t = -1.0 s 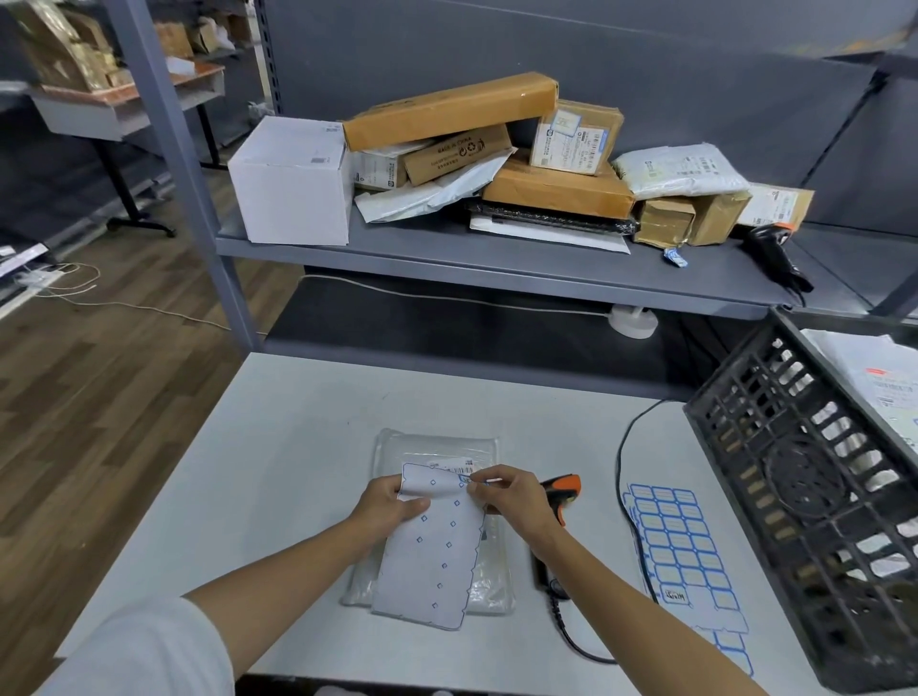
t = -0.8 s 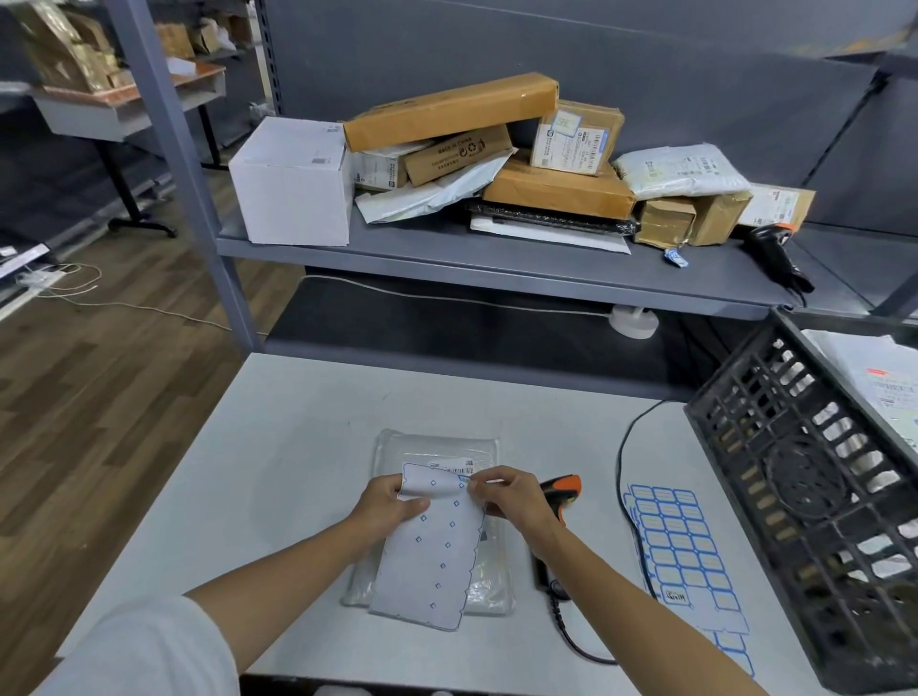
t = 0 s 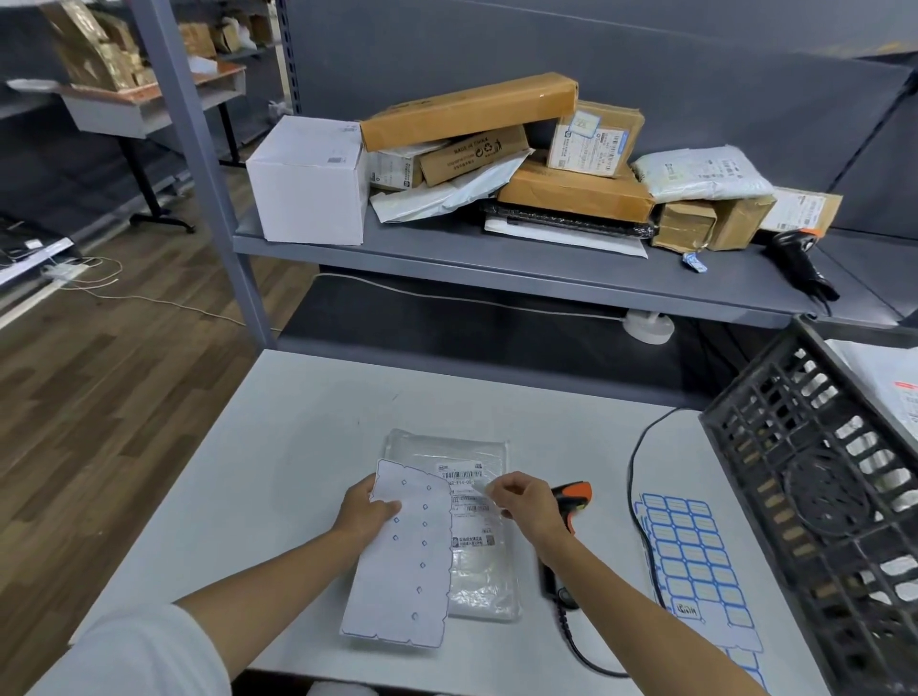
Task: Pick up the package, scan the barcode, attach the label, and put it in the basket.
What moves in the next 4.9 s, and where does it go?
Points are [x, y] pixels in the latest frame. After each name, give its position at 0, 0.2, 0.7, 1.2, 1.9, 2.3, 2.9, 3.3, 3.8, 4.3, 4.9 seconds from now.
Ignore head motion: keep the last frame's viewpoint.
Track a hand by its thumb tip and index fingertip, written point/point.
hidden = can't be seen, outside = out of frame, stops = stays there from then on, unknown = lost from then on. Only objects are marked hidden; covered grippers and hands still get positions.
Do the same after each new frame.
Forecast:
white plastic mailer package: [455, 525] [455, 525] [455, 525] [455, 525] [447, 525] [452, 530] [462, 541] [474, 551] [510, 667] [792, 648] outside
white label backing sheet: [403, 554] [393, 537] [387, 538] [397, 522] [603, 530] [669, 570] [667, 576] [679, 573] [690, 591] stops
small blue-bordered label sticker: [483, 491] [481, 513] [477, 542] [479, 543] [479, 542] [483, 542] [489, 545] [506, 550] [553, 625] [783, 590] outside
left hand: [394, 507]/[401, 490] [380, 504]/[385, 487] [378, 506]/[384, 490] [390, 488]/[392, 473] [434, 493]/[378, 478] [431, 528]/[376, 521] [424, 535]/[389, 517] [436, 522]/[394, 484] [460, 581]/[424, 520] [669, 535]/[635, 485] outside/[914, 497]
right hand: [482, 486]/[488, 494] [483, 510]/[488, 516] [481, 548]/[476, 544] [497, 537]/[485, 539] [635, 516]/[637, 521] [703, 557]/[715, 564] [709, 577]/[724, 567] [653, 546]/[659, 525] [708, 599]/[718, 562] outside outside

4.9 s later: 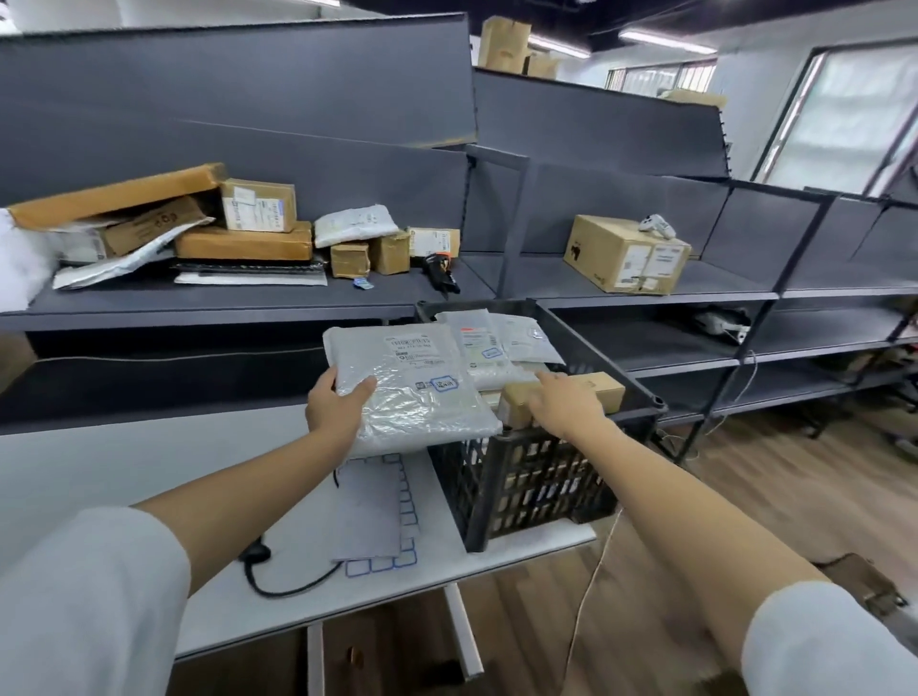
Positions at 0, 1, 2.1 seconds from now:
white plastic mailer package: [407, 387] [484, 305] [521, 329]
small blue-bordered label sticker: [443, 383] [507, 303] [545, 328]
left hand: [372, 377]/[356, 365] [456, 296]/[438, 292] [451, 301]/[453, 307]
right hand: [531, 392]/[539, 374] [550, 307]/[554, 301] [539, 318]/[544, 320]

